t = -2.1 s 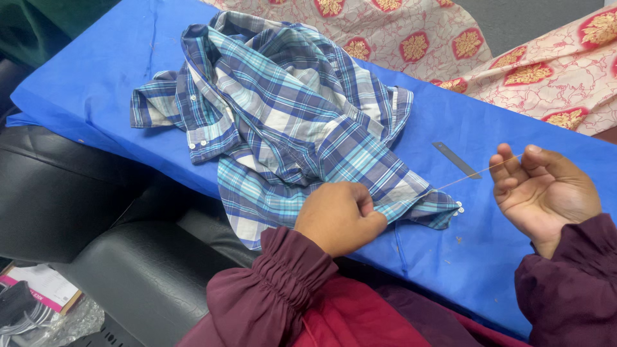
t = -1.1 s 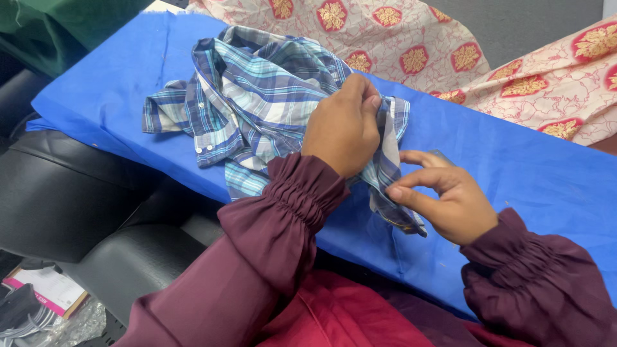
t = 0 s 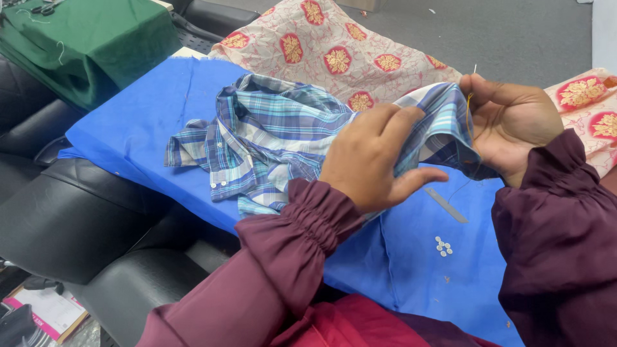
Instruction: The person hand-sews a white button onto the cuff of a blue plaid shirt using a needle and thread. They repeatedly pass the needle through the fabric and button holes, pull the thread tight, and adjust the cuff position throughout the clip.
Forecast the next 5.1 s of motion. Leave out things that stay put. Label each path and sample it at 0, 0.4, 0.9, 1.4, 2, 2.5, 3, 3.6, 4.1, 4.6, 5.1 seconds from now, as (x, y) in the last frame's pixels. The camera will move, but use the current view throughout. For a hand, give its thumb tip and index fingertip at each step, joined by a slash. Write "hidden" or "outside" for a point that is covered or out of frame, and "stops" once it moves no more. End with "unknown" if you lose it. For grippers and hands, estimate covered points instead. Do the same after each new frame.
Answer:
blue plaid shirt: (284, 140) (276, 135) (279, 128) (264, 129) (273, 131) (295, 126) (287, 131) (277, 130) (272, 140) (269, 145) (285, 145)
sewing needle with thread: (473, 75) (477, 98) hidden hidden hidden (480, 132) (470, 136) (469, 143) (461, 157) (453, 170) (445, 183)
left hand: (435, 175)/(413, 121) (394, 97)/(398, 88) (400, 89)/(400, 82) (401, 97)/(400, 82) (411, 121)/(413, 114) (426, 125)/(433, 123) (458, 124)/(460, 124) (454, 127)/(454, 124) (444, 141)/(438, 145) (441, 155)/(442, 147) (428, 184)/(432, 178)
right hand: (481, 80)/(464, 87) (503, 82)/(484, 84) (407, 149)/(405, 139) (405, 139)/(409, 127) (481, 140)/(483, 135) (478, 152)/(468, 136) (477, 151)/(475, 132) (478, 159)/(477, 141) (467, 161)/(455, 160) (479, 165)/(465, 156) (439, 203)/(448, 186)

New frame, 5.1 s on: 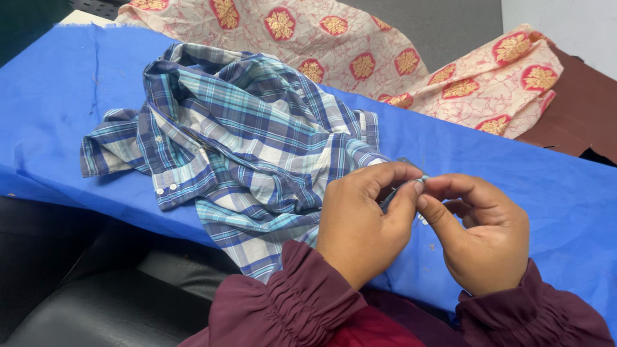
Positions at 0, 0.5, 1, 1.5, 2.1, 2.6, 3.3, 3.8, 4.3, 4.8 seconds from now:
blue plaid shirt: (246, 149) (260, 147) (271, 151) (266, 154) (265, 158) (262, 162) (221, 174) stops
sewing needle with thread: (424, 180) (420, 191) (424, 195) (497, 197) (442, 233) (441, 229) (398, 195) (388, 189) stops
small white button: hidden hidden hidden (434, 226) (434, 226) (429, 227) (389, 217) (370, 208) (368, 207) (364, 206)
left hand: (416, 187)/(416, 179) (402, 205)/(415, 192) (412, 222)/(414, 209) (392, 235)/(393, 231) (387, 254)/(393, 247) (395, 254)/(391, 251) (394, 203)/(383, 195) (377, 194)/(375, 198) (376, 192)/(375, 189) (375, 193)/(374, 189)
right hand: (420, 202)/(426, 183) (428, 202)/(411, 196) (433, 189)/(421, 197) (496, 200)/(491, 202) (433, 237)/(439, 229) (430, 231)/(435, 232) (406, 197)/(397, 204) (403, 193)/(386, 195) (394, 200)/(380, 200) (394, 206)/(382, 205)

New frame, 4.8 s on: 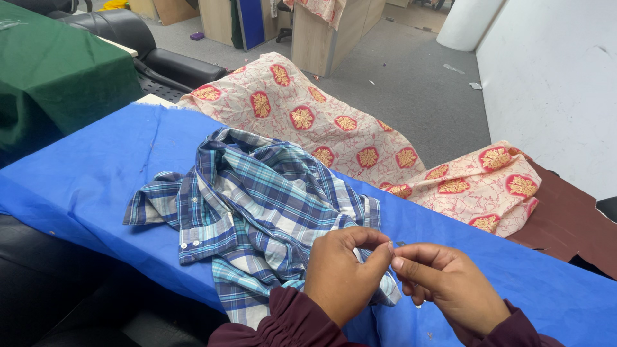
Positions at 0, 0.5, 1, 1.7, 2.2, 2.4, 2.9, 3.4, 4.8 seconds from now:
blue plaid shirt: (264, 217) (264, 217) (264, 217) (256, 210) (243, 204) (244, 203) (248, 204) (250, 203) (247, 196)
sewing needle with thread: (394, 249) (396, 250) (398, 252) (431, 214) (449, 164) (460, 175) (458, 178) (450, 184) (454, 173)
left hand: (388, 247)/(387, 245) (392, 251)/(389, 246) (388, 249)/(388, 242) (399, 249)/(417, 223) (410, 200)/(433, 178) (413, 203)/(433, 184) (416, 206)/(433, 188) (420, 204)/(437, 185) (371, 194)/(383, 185)
right hand: (402, 264)/(390, 263) (405, 253)/(395, 256) (410, 269)/(397, 241) (449, 202)/(435, 202) (466, 177)/(466, 174) (476, 180)/(475, 177) (473, 181)/(471, 178) (477, 178)/(463, 171) (452, 191)/(447, 177)

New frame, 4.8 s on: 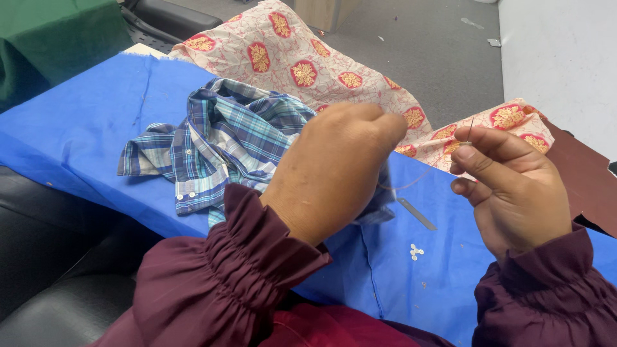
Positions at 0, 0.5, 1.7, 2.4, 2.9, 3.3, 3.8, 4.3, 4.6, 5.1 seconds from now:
sewing needle with thread: (470, 131) (469, 125) (426, 144) (425, 150) (428, 151) (418, 180) (408, 208) (401, 208) (403, 194) (406, 169)
left hand: (379, 149)/(392, 139) (380, 127)/(383, 104) (391, 149)/(405, 131) (399, 151)/(404, 133) (405, 155)/(408, 134) (400, 187)/(413, 171) (396, 222)/(404, 216) (388, 215)/(389, 218) (392, 195)/(394, 198) (401, 158)/(403, 170)
right hand: (467, 150)/(462, 135) (465, 150)/(468, 130) (432, 160)/(439, 134) (432, 171)/(433, 145) (436, 169)/(436, 143) (445, 183)/(426, 165) (418, 212)/(418, 197) (414, 213)/(411, 193) (416, 201)/(409, 181) (406, 187)/(410, 153)

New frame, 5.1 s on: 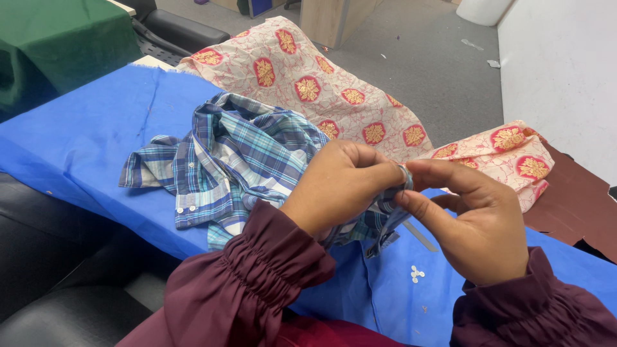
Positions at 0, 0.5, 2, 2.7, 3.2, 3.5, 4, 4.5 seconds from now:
sewing needle with thread: (405, 183) (411, 167) (429, 155) (437, 158) (432, 163) (428, 168) hidden hidden
left hand: (400, 173)/(402, 184) (405, 151)/(409, 166) (421, 171)/(424, 170) (420, 167)/(421, 170) (416, 167)/(416, 171) (414, 171)/(414, 179) (410, 154)/(415, 166) (406, 158)/(412, 168)
right hand: (404, 201)/(409, 168) (397, 187)/(410, 163) (451, 151)/(433, 155) (457, 145)/(440, 151) (453, 149)/(440, 154) (446, 157)/(435, 159) (427, 181)/(416, 163) (424, 180)/(414, 167)

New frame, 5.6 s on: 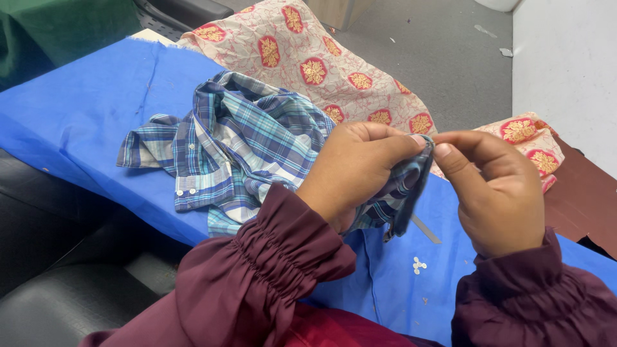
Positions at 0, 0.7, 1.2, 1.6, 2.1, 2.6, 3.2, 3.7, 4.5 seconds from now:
sewing needle with thread: hidden (543, 140) (465, 205) (467, 184) (403, 166) (409, 169) (414, 166) (429, 165) (432, 167)
left hand: (420, 141)/(425, 153) (391, 129)/(395, 138) (371, 121)/(366, 124) (363, 129)/(367, 144) (394, 147)/(403, 159) (397, 141)/(407, 152) (407, 141)/(411, 150) (420, 163)/(426, 145) (425, 165)/(429, 148)
right hand: (442, 151)/(438, 138) (544, 153)/(539, 160) (473, 217)/(473, 216) (466, 197)/(459, 197) (409, 177)/(404, 174) (411, 185)/(406, 176) (418, 180)/(411, 180) (431, 176)/(421, 172) (434, 182)/(427, 163)

